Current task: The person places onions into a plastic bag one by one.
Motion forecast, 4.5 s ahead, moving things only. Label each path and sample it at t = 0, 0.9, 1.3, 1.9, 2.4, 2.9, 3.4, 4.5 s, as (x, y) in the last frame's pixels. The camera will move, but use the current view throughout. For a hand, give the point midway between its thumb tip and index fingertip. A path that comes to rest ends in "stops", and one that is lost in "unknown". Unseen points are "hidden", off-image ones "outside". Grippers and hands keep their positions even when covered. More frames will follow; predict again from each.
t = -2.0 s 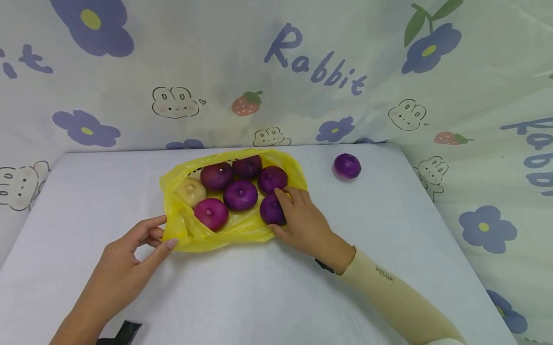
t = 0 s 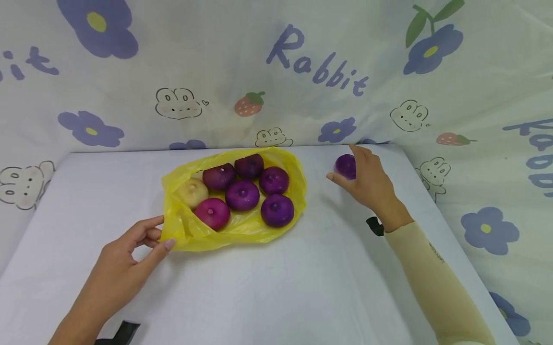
purple onion: (347, 168) (347, 167) (346, 167) (350, 163) (340, 163) (319, 173) (272, 202) (244, 226)
right hand: (332, 160) (340, 166) (339, 167) (343, 162) (331, 163) (309, 176) (262, 203) (234, 230)

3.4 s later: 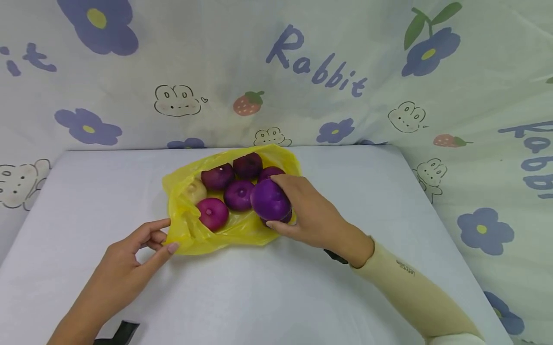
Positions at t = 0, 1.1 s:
purple onion: (271, 200) (242, 225)
right hand: (261, 202) (232, 229)

